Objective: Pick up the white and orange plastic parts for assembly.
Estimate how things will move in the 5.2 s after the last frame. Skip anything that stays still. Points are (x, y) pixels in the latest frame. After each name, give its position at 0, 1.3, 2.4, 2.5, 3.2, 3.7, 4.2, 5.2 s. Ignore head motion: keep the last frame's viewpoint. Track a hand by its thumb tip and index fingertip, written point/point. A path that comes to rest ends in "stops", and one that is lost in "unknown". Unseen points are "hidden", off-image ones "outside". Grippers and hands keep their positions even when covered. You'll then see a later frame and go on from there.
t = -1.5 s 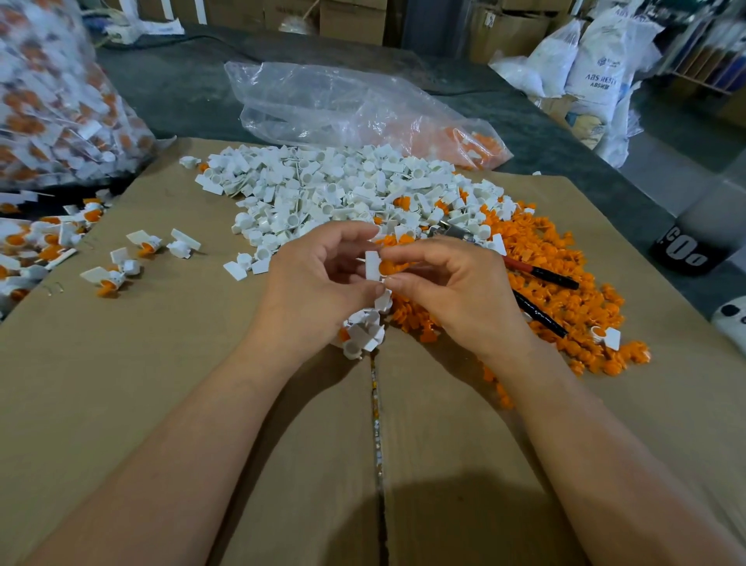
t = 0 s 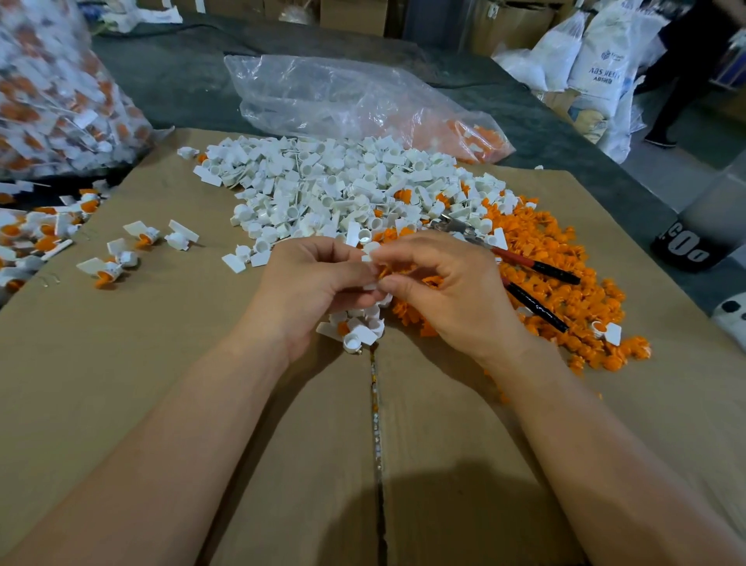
white plastic part: (369, 253) (348, 268) (345, 268) (346, 270) (353, 274) (366, 264) (372, 256) (368, 257)
orange plastic cap: (382, 270) (426, 260) hidden hidden hidden hidden hidden hidden
orange plastic cap: hidden hidden hidden hidden (443, 302) (386, 261) (382, 263) (380, 267)
left hand: (380, 274)/(370, 270) (355, 261)/(347, 261) (354, 259)/(346, 258) (357, 258)/(346, 257) (362, 265)/(352, 264) (376, 280)/(364, 270) (383, 276)/(373, 266) (377, 275)/(363, 267)
right hand: (378, 272)/(370, 249) (420, 256)/(417, 255) (564, 229)/(559, 214) (522, 222)/(515, 214) (431, 306)/(413, 285) (385, 260)/(379, 244) (381, 262)/(378, 250) (377, 273)/(376, 243)

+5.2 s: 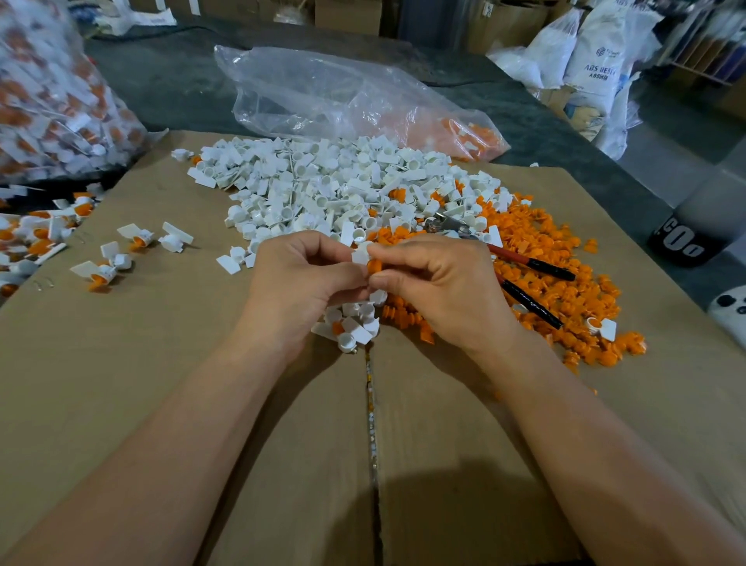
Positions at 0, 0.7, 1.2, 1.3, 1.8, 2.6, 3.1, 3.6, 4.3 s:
orange plastic cap: (374, 266) (370, 267) (371, 266) (372, 263) (374, 261) (371, 262) (376, 267) (373, 266) (367, 253)
left hand: (371, 274)/(356, 267) (368, 272)/(355, 267) (371, 270)/(356, 268) (369, 270)/(353, 268) (376, 269)/(356, 263) (374, 271)/(352, 265) (375, 273)/(362, 274) (371, 272)/(353, 269) (366, 259)/(347, 254)
right hand: (371, 272)/(369, 242) (368, 273)/(365, 240) (367, 272)/(366, 239) (367, 271)/(365, 235) (367, 274)/(369, 230) (369, 281)/(365, 230) (371, 272)/(365, 250) (367, 274)/(361, 247) (470, 294)/(510, 240)

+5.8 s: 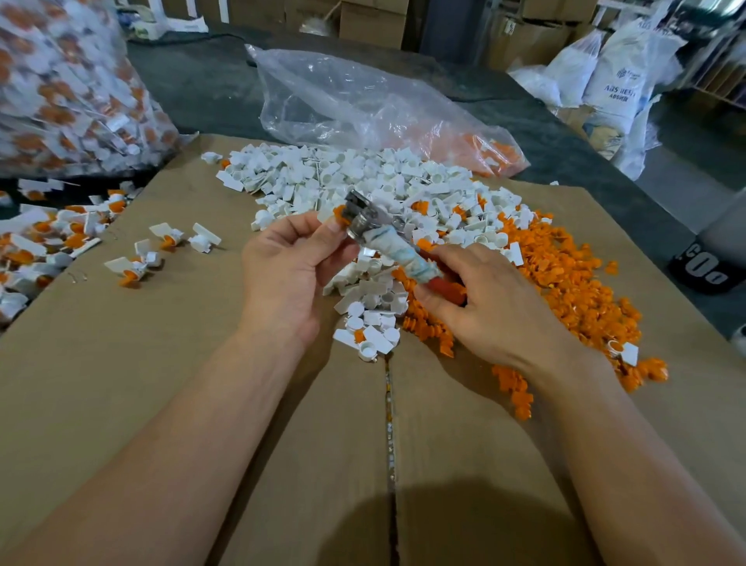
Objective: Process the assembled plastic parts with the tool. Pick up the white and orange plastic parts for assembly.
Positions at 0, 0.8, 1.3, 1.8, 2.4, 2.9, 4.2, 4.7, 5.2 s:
pliers with red and black handles: (408, 259) (405, 270) (406, 262) (498, 236) (509, 247) (505, 259) (527, 261) stops
white plastic part: (332, 219) (326, 233) (322, 227) (163, 229) hidden hidden hidden hidden hidden
orange plastic cap: (342, 215) (335, 232) (332, 220) (151, 229) hidden hidden hidden hidden hidden
white plastic part: hidden hidden hidden hidden (327, 280) (327, 245) (368, 255) (376, 260) (388, 271)
orange plastic cap: hidden hidden hidden hidden hidden hidden (440, 278) (445, 254) (404, 273)
left hand: (344, 220)/(339, 223) (339, 241)/(335, 236) (334, 232)/(332, 230) (160, 229)/(179, 226) (339, 287)/(335, 264) (332, 242)/(332, 243) (381, 289)/(386, 243) (387, 281)/(384, 245) (400, 298)/(404, 260)
right hand: (408, 281)/(417, 251) (403, 291)/(415, 282) (405, 285)/(415, 247) (487, 262)/(525, 227) (497, 275)/(541, 237) (479, 271)/(525, 245) (442, 274)/(433, 273) (441, 257)/(442, 243) (405, 270)/(414, 257)

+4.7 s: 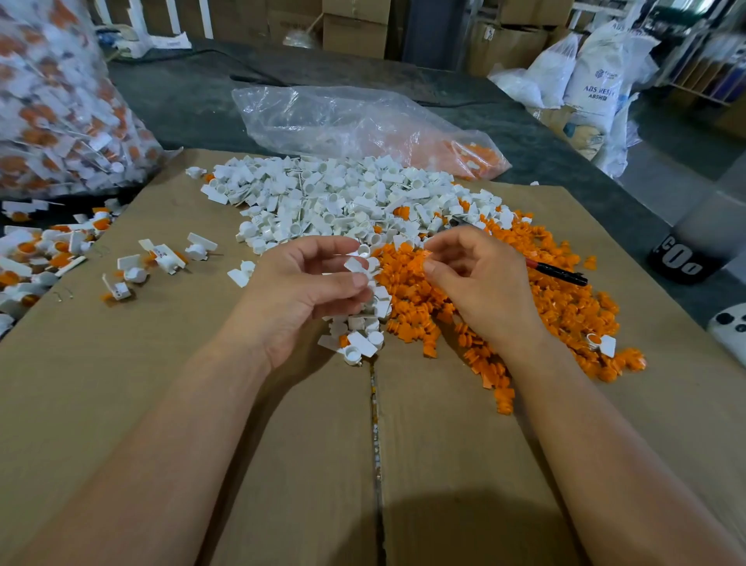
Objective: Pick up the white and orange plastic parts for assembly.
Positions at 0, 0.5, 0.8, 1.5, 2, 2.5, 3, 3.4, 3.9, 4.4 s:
white plastic part: (356, 266) (368, 277) (368, 281) (368, 284) (372, 288) (368, 280) (372, 276) (383, 260) (367, 263) (374, 271)
orange plastic cap: (424, 257) (383, 278) (382, 279) (380, 281) (380, 284) (378, 278) (385, 274) (395, 267) (382, 273) (388, 271)
left hand: (367, 286)/(364, 251) (382, 302)/(383, 264) (382, 300)/(384, 270) (379, 290)/(387, 266) (375, 291)/(388, 265) (383, 284)/(383, 259) (394, 280)/(389, 249) (394, 278)/(394, 251) (382, 276)/(372, 270) (377, 278)/(381, 268)
right hand: (421, 260)/(420, 246) (385, 274)/(392, 262) (384, 272)/(390, 265) (382, 276)/(386, 286) (376, 280)/(384, 290) (375, 280)/(381, 277) (390, 281)/(379, 253) (387, 279)/(399, 242) (373, 295)/(371, 250) (385, 283)/(391, 231)

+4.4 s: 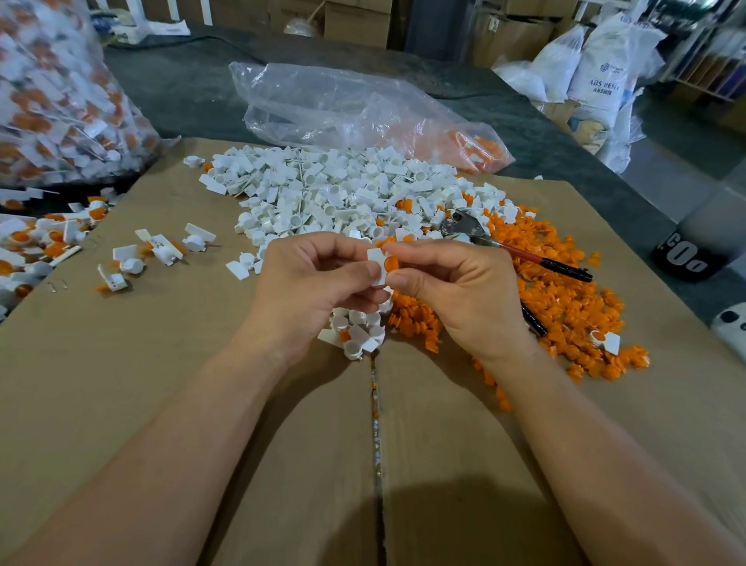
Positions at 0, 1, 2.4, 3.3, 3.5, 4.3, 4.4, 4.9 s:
left hand: (380, 271)/(384, 261) (380, 276)/(382, 270) stops
right hand: (388, 276)/(395, 223) (386, 280)/(383, 243) (378, 286)/(379, 234) (386, 285)/(378, 245) (384, 284)/(378, 241) (382, 284)/(381, 235) (383, 283)/(383, 235) (377, 294)/(381, 239)

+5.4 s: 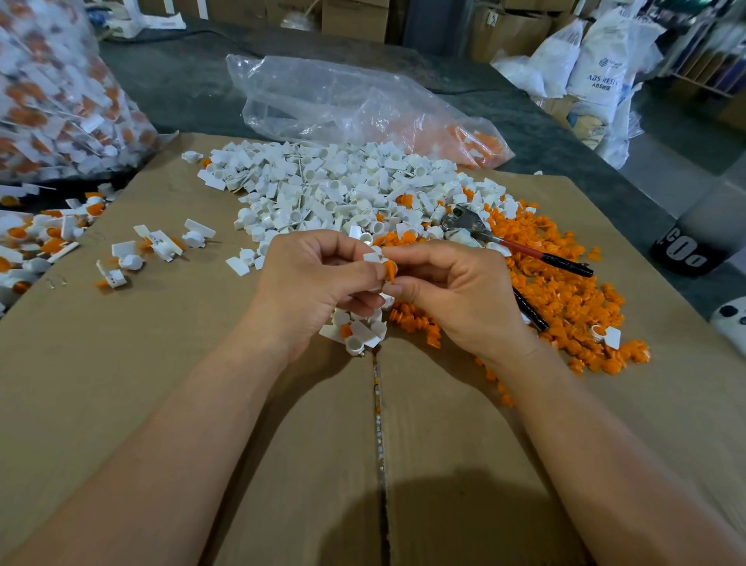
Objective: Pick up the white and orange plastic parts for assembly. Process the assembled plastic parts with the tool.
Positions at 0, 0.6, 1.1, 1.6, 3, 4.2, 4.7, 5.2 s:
pliers with red and black handles: (501, 252) (501, 252) (501, 252) (501, 252) (488, 252) (421, 239) (410, 250) (407, 251)
white plastic part: (374, 259) (372, 257) (373, 258) (373, 263) (365, 252) (325, 216) stops
orange plastic cap: (390, 270) (386, 264) (387, 267) (387, 272) (379, 258) (343, 214) stops
left hand: (388, 274)/(382, 268) (383, 270)/(384, 270) (383, 272)/(380, 268) (385, 277)/(377, 275) (374, 265)/(367, 262) (342, 220)/(337, 220) stops
right hand: (383, 284)/(384, 229) (389, 280)/(384, 230) (387, 277)/(382, 232) (383, 283)/(377, 254) (471, 283)/(518, 236) (419, 263)/(425, 214) (409, 273)/(411, 236) (406, 275)/(410, 239)

